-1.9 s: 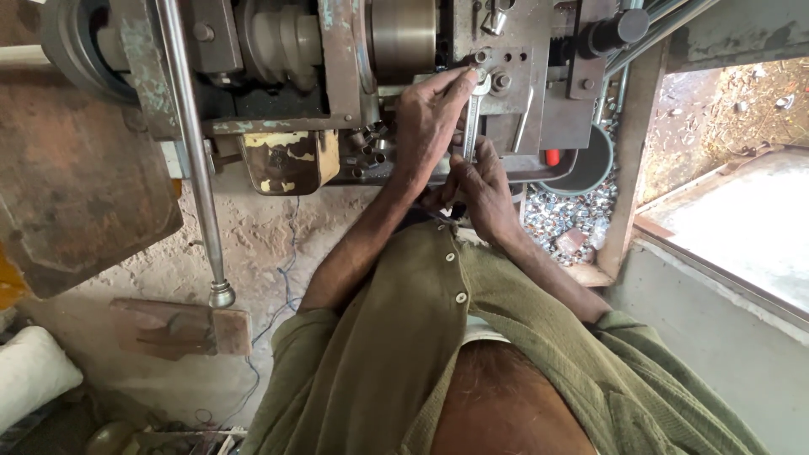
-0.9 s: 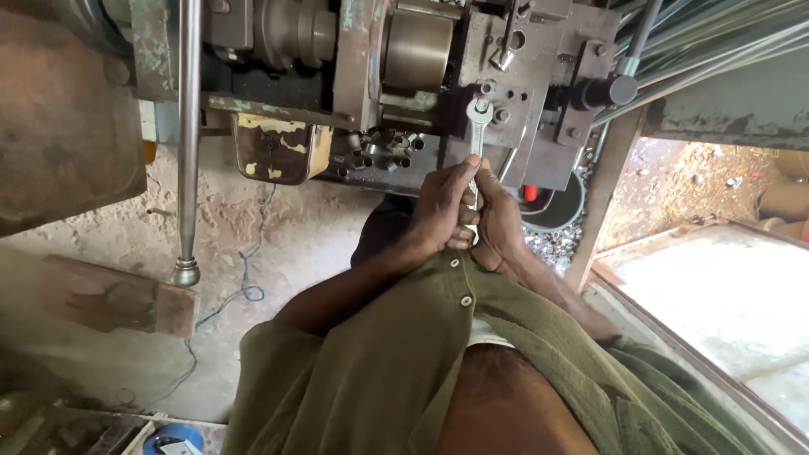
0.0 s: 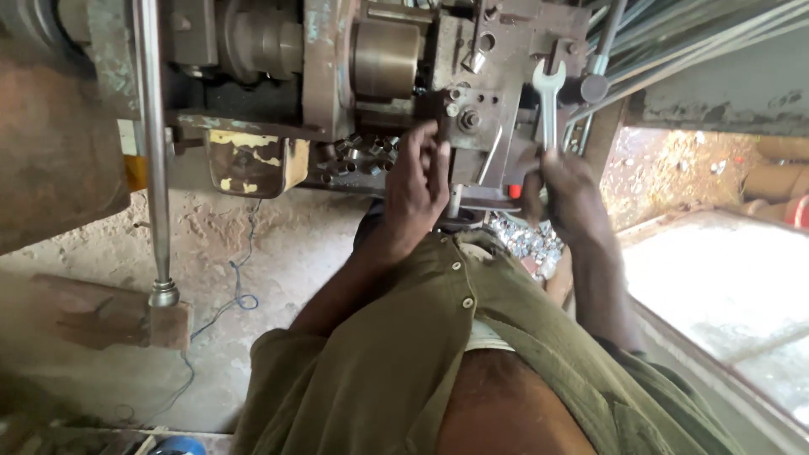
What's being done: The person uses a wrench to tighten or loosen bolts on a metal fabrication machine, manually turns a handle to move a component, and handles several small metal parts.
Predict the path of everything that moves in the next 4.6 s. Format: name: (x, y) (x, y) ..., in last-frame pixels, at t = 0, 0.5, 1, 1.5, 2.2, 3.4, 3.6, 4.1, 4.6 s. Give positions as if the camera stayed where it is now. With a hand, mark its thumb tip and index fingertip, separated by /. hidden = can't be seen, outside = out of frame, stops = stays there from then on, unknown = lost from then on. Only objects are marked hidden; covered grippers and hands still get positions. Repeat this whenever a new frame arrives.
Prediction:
silver open-ended wrench: (549, 133) (536, 151) (532, 147) (539, 129) (508, 141) stops
long L-shaped Allen key: hidden hidden hidden hidden hidden (459, 84) (458, 86) (497, 73) (501, 80)
left hand: (446, 145)/(433, 127) (460, 114)/(445, 109) (457, 107)/(443, 115) (463, 106)/(446, 115) (430, 133)/(426, 122) (439, 109)/(444, 68) stops
right hand: (554, 150)/(526, 168) (526, 153)/(527, 165) (526, 160)/(534, 155) (505, 136)/(520, 139) (544, 140)/(549, 134) (459, 77)/(464, 75) (466, 80)/(464, 82) (546, 72)/(537, 54) (588, 53)/(545, 51)

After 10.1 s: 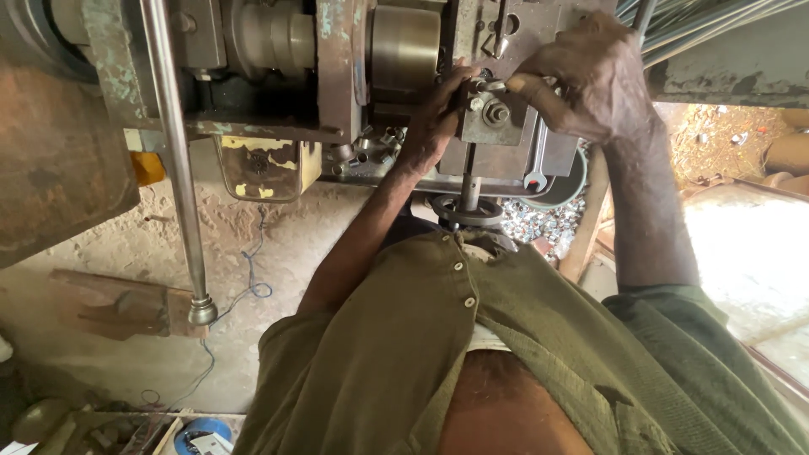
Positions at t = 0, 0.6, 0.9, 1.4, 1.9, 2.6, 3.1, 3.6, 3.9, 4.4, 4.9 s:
long L-shaped Allen key: (531, 85) (512, 88) (514, 93) (522, 93) (524, 97) (520, 100) (527, 96) (539, 86) (549, 61) (552, 55) (543, 44)
right hand: (522, 73)/(532, 72) (511, 87)/(522, 88) (514, 89)/(528, 88) (513, 102)/(533, 86) (501, 113)/(531, 91) (496, 126)/(524, 82) (508, 110)/(534, 88) (559, 98)/(561, 85) (657, 86)/(611, 66) (668, 48)/(645, 5) outside/(568, 30)

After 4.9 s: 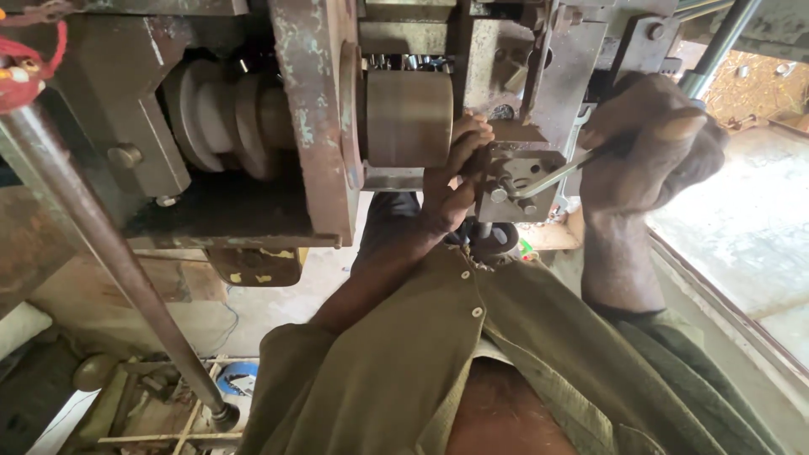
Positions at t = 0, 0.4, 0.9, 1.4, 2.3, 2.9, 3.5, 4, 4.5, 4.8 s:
long L-shaped Allen key: (571, 166) (574, 163) (569, 189) (570, 193) (561, 175) (542, 138) hidden hidden hidden hidden
left hand: (477, 182)/(488, 138) (480, 181)/(492, 136) (483, 178)/(494, 135) (481, 178)/(489, 125) (488, 176)/(498, 131) (465, 154)/(466, 122) (353, 284)/(347, 275) (356, 367)/(349, 362) (326, 314)/(316, 306) (368, 248)/(360, 230)
right hand: (694, 129)/(603, 130) (684, 127)/(599, 129) (566, 209)/(579, 176) (544, 216)/(574, 176) (549, 191)/(577, 165) (585, 121)/(596, 116) outside unknown

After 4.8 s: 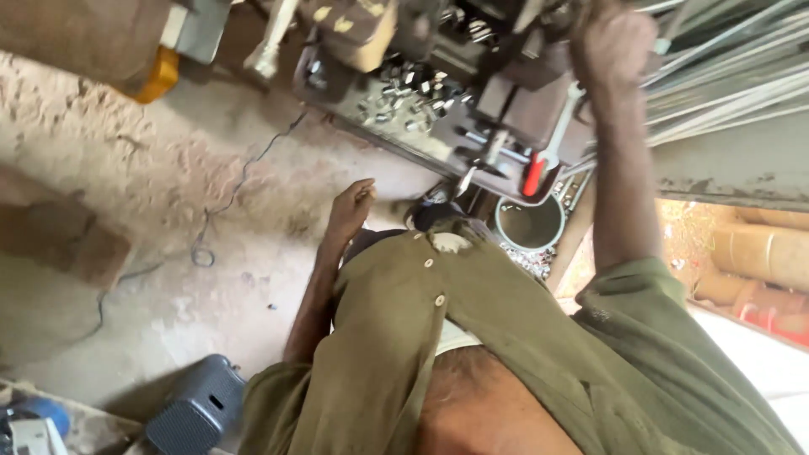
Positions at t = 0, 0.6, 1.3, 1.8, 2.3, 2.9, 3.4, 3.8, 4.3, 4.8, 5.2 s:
silver open-ended wrench: (561, 124) (561, 124) (561, 124) (561, 124) (561, 124) (565, 124) (588, 138) (545, 85) (540, 78) (530, 64) (513, 63)
left hand: (376, 193)/(374, 179) (538, 65)/(534, 38) (538, 60)/(541, 49) (539, 60)/(544, 47) (531, 58)/(528, 43) (513, 90)/(521, 32) (512, 75)/(529, 32) (514, 72)/(530, 38) (510, 73)/(528, 38) (513, 71)/(529, 39) (503, 72)/(534, 36)
right hand: (597, 8)/(603, 23) (698, 6)/(684, 43) (572, 174)/(578, 172) (514, 207)/(514, 204) (560, 195)/(561, 197) (519, 173)/(538, 158) (562, 162)/(555, 158) (530, 116)/(520, 122) (528, 107)/(518, 111) (509, 80)/(491, 97) (478, 71)/(469, 88)

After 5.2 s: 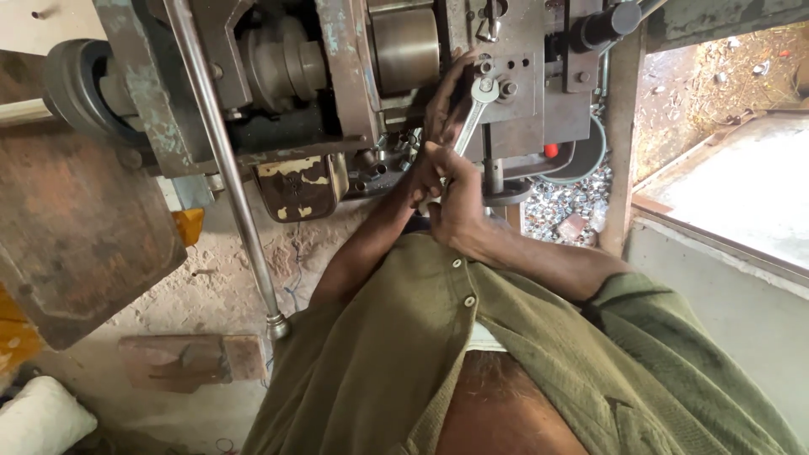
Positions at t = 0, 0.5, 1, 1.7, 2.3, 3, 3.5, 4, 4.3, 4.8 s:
silver open-ended wrench: (461, 143) (448, 138) (598, 173) hidden hidden hidden hidden (550, 150) stops
steel feed lever with black hub: outside outside outside outside outside outside outside (691, 60) (678, 83) (653, 105)
long chrome lever with knob end: (225, 158) (225, 158) (225, 158) (225, 158) (225, 158) (232, 115) (228, 151) (260, 131) (287, 114) (265, 137)
left hand: (458, 119)/(467, 55) (458, 93)/(464, 53) (460, 93)/(453, 51) (420, 210)/(410, 190) (250, 281)/(208, 281) (268, 237)/(275, 246) (262, 236)/(263, 234) (295, 195)/(267, 183) (317, 165)/(277, 139) (295, 204)/(259, 181)
right hand: (435, 149)/(437, 169) (415, 130)/(424, 132) (569, 175)/(560, 172) (565, 164)/(563, 158) (508, 22)/(491, 11) outside outside (720, 118)/(741, 128) (691, 141)/(696, 146) (663, 163)/(675, 165)

